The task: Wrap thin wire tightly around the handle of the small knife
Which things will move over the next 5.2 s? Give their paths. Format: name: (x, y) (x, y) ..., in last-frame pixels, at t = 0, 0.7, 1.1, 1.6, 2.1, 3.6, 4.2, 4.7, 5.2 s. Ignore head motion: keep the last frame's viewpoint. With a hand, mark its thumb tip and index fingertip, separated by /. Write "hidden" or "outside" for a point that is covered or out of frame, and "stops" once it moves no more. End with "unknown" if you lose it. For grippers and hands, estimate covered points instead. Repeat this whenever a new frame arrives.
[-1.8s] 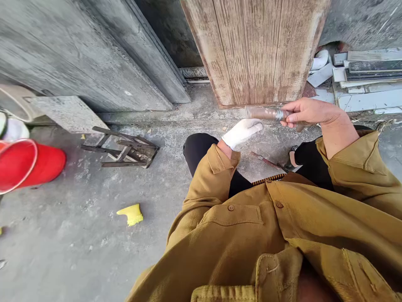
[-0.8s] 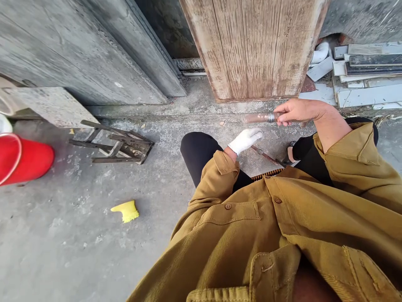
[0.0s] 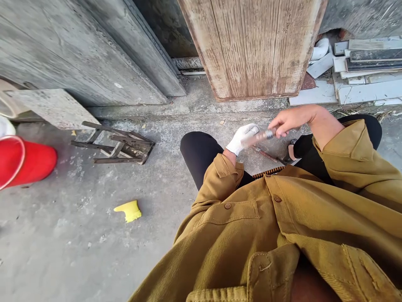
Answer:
small knife with wire-wrapped wooden handle: (267, 134) (275, 139) (273, 101) (275, 134) (273, 99) (276, 145) (278, 112) (269, 116) (272, 109)
left hand: (259, 128)/(257, 134) (263, 133)/(260, 139) (263, 132)/(261, 139) (260, 131)/(259, 136) (265, 132)/(263, 140) (259, 126)/(261, 131) (265, 133)/(263, 138) unknown
right hand: (275, 141)/(278, 139) (283, 142)/(286, 139) (271, 109)/(272, 113) (281, 137)/(286, 136) (269, 106)/(273, 111) (285, 147)/(286, 144) (282, 118)/(285, 118) (274, 126)/(276, 126) unknown

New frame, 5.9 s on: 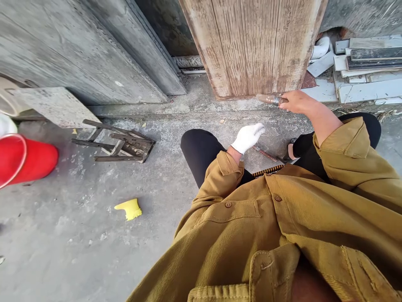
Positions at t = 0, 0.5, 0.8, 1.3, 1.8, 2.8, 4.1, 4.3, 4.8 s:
small knife with wire-wrapped wooden handle: (276, 101) (272, 140) (270, 103) (273, 130) (274, 124) (274, 109) (275, 102) (272, 124) (276, 99)
right hand: (278, 108)/(281, 108) (281, 143)/(281, 142) (269, 111)/(273, 115) (280, 131)/(283, 131) unknown

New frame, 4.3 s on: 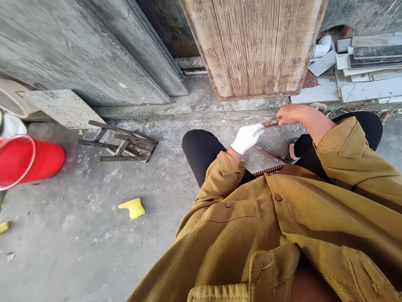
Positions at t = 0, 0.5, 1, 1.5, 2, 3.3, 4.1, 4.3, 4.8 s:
small knife with wire-wrapped wooden handle: (273, 123) (277, 99) (275, 139) (278, 90) (275, 141) (270, 128) (274, 142) (272, 125) (272, 119)
left hand: (260, 131)/(262, 131) (259, 127)/(262, 131) (263, 135)/(263, 137) (263, 130)/(264, 135) (263, 133)/(263, 137) (256, 126)/(258, 131) (263, 135)/(263, 138) (261, 126)/(259, 132) (268, 136)/(265, 141)
right hand: (278, 126)/(281, 126) (275, 107)/(277, 110) (282, 141)/(285, 139) (273, 99)/(276, 103) (282, 141)/(286, 141) (276, 133)/(280, 133) (280, 145)/(283, 142) (277, 131)/(280, 130) (276, 123)/(280, 123)

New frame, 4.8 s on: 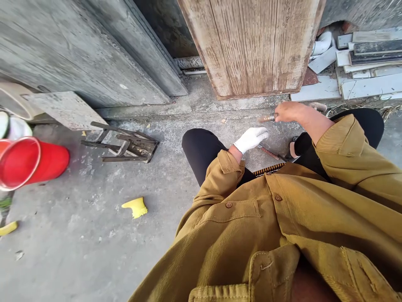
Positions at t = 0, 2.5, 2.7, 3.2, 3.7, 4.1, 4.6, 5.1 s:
small knife with wire-wrapped wooden handle: (272, 117) (274, 142) (270, 118) (271, 127) (275, 93) (270, 121) (268, 67) (272, 124)
left hand: (267, 135)/(265, 140) (264, 134)/(261, 137) (263, 127)/(261, 132) (267, 136)/(265, 140) (263, 128)/(262, 134) (260, 127)/(260, 128) (261, 104)/(260, 111) (259, 116)/(260, 118)
right hand: (276, 121)/(279, 121) (282, 143)/(285, 141) (272, 126)/(277, 127) (276, 130)/(280, 130) (276, 100)/(279, 106) (275, 125)/(279, 124) (268, 78)/(275, 82) (281, 126)/(283, 126)

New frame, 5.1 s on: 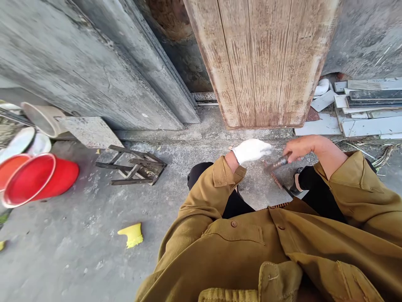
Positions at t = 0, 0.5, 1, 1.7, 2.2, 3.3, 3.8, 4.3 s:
small knife with wire-wrapped wooden handle: (281, 160) (285, 121) (273, 157) (280, 163) (295, 121) (290, 120) (276, 163) (294, 117)
left hand: (269, 153)/(269, 154) (275, 153)/(270, 160) (265, 144)/(262, 149) (271, 150)/(267, 156) (272, 147)/(269, 155) (277, 152)/(272, 159) (271, 151)/(267, 155) (280, 155)/(275, 162)
right hand: (290, 163)/(292, 163) (286, 126)/(291, 130) (281, 165)/(282, 164) (287, 166)/(291, 165) (294, 129)/(296, 133) (289, 127)/(291, 131) (284, 166)/(286, 166) (292, 124)/(295, 128)

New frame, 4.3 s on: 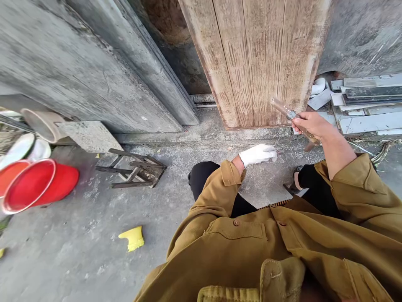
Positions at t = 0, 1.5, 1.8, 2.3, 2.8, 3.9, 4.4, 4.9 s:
small knife with wire-wrapped wooden handle: (291, 116) (276, 164) (282, 150) (281, 136) (288, 141) (280, 137) (279, 165) (287, 125)
left hand: (279, 153)/(273, 160) (278, 157)/(269, 160) (277, 150)/(271, 154) (278, 156)/(275, 162) (268, 149)/(267, 154) (269, 155)/(267, 158) (268, 154)/(265, 155) (272, 156)/(270, 156)
right hand: (289, 122)/(292, 126) (285, 166)/(289, 164) (289, 156)/(290, 156) (283, 140)/(287, 142) (291, 151)/(292, 150) (282, 149)/(285, 148) (286, 168)/(289, 165) (283, 131)/(290, 133)

